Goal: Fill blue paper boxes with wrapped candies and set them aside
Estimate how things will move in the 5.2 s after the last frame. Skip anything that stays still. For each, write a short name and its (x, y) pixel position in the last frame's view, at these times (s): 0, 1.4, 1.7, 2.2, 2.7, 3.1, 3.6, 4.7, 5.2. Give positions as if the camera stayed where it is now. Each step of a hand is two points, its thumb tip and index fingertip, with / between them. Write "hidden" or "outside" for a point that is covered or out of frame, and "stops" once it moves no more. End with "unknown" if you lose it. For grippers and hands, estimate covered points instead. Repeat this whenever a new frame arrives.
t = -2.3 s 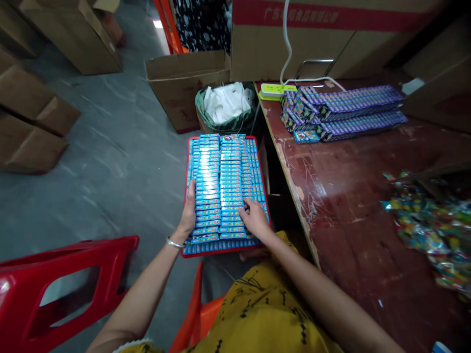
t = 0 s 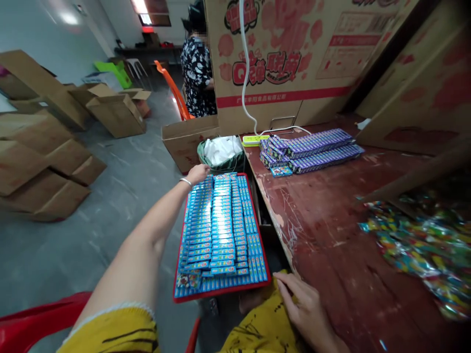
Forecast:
small blue printed candy box: (188, 280) (188, 280) (188, 280) (193, 284) (192, 288) (199, 275) (199, 272) (201, 286) hidden
left hand: (214, 170)/(212, 173) (210, 173)/(208, 175) (184, 189)/(182, 192) (200, 298)/(200, 289) (188, 300)/(187, 295) (188, 285)/(185, 282) (189, 283)/(184, 279) (235, 352)/(224, 345) outside
right hand: (284, 287)/(274, 279) (286, 282)/(279, 275) (286, 282)/(280, 276) (288, 284)/(280, 277) (290, 284)/(282, 277) (290, 283)/(282, 277) (290, 283)/(282, 276) (316, 310)/(302, 296) unknown

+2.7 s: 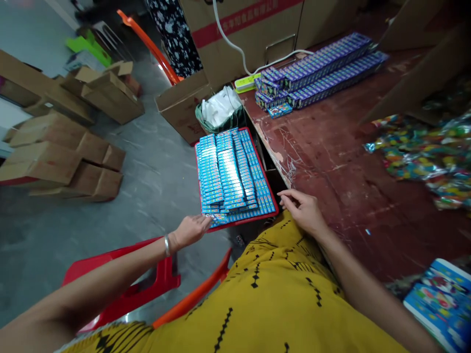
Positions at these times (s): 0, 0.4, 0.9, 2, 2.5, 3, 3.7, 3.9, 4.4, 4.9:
small blue printed candy box: (212, 219) (216, 211) (215, 209) (216, 214) stops
fanned stack of flat blue boxes: (443, 306) (443, 306) (443, 306) (443, 306) (443, 306) outside outside outside outside outside
left hand: (210, 225)/(209, 223) (208, 217)/(206, 216) (209, 216)/(206, 215) (246, 245)/(238, 243) (414, 327)/(422, 319) (437, 333)/outside (424, 320)/outside (422, 311)/(466, 285) (415, 303)/(442, 274) (397, 282)/(422, 255)
right hand: (284, 199)/(278, 197) (284, 198)/(278, 196) (284, 198)/(278, 196) (299, 205)/(289, 199) outside outside (453, 292)/outside outside outside (468, 279)/outside

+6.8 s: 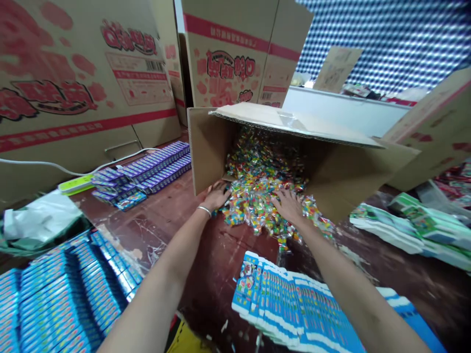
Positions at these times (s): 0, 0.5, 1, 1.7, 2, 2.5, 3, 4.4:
small blue printed candy box: hidden hidden (251, 281) (254, 305) (269, 342) (266, 321) (262, 352) outside
pile of colorful wrapped candies: (259, 194) (259, 211) (264, 219) stops
left hand: (230, 190)/(227, 184) (224, 202)/(223, 190) (246, 316)/(247, 290) outside/(259, 291) outside/(273, 341) (264, 352)/(267, 334) outside/(261, 311) outside/(256, 322)
right hand: (273, 198)/(274, 193) (277, 204)/(276, 196) (257, 259)/(257, 264) unknown

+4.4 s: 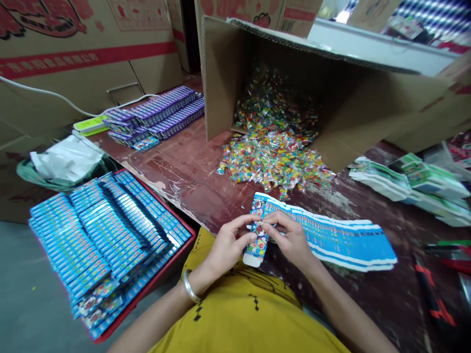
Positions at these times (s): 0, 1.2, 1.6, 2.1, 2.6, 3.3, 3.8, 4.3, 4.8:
small blue printed candy box: (257, 243) (249, 216) (250, 215) (250, 230) (252, 227) (248, 232) (245, 223) (188, 165) (180, 163)
left hand: (258, 237)/(261, 221) (253, 224)/(250, 215) (256, 224)/(247, 199) (256, 226)/(246, 210) (253, 232)/(254, 206) (253, 230)/(256, 211) (246, 220)/(244, 204) (186, 174)/(193, 159) (198, 169)/(194, 146)
right hand: (265, 227)/(264, 230) (262, 196)/(267, 196) (263, 209)/(261, 197) (261, 212)/(265, 204) (255, 210)/(260, 214) (258, 212)/(261, 218) (248, 238)/(247, 206) (256, 216)/(261, 189) (269, 202)/(267, 196)

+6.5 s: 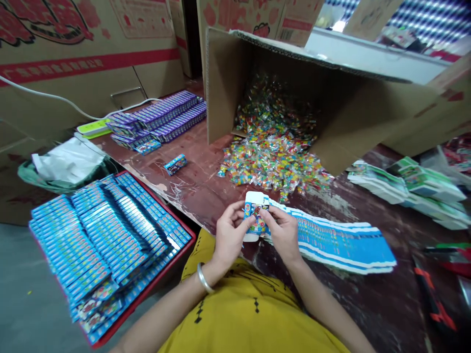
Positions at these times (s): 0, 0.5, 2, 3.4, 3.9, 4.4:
small blue printed candy box: (255, 218) (257, 227) (255, 234) (253, 221) (261, 224) (262, 231)
left hand: (256, 219)/(250, 206) (255, 226)/(256, 208) (254, 231)/(256, 210) (249, 225)/(253, 215) (263, 236)/(263, 216) (264, 234)/(263, 217)
right hand: (261, 213)/(260, 215) (263, 215)/(262, 207) (259, 215)/(262, 222) (287, 215)/(278, 219) (286, 199)/(284, 198) (267, 221)/(262, 220)

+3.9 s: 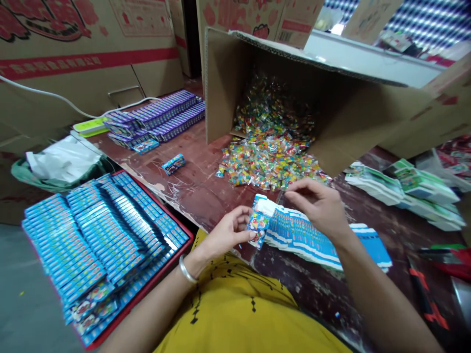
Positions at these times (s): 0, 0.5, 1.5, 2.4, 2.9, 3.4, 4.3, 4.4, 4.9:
small blue printed candy box: (258, 225) (259, 232) (256, 232) (251, 225) (176, 160) (177, 157) (174, 162) stops
small blue printed candy box: hidden hidden hidden hidden (258, 214) (258, 214) (258, 209) (260, 209) (254, 230)
left hand: (261, 237)/(261, 217) (261, 235)/(260, 217) (258, 228)/(248, 212) (251, 222)/(248, 206) (188, 169)/(184, 171) (182, 165)/(174, 156) (257, 229)/(253, 200) (261, 229)/(254, 200) (261, 236)/(266, 214)
right hand: (284, 201)/(282, 199) (264, 221)/(260, 221) (261, 216)/(261, 219) (250, 243)/(251, 207) (257, 230)/(262, 200) (263, 233)/(266, 208) (266, 194)/(265, 195) (267, 194)/(269, 197) (261, 229)/(259, 217)

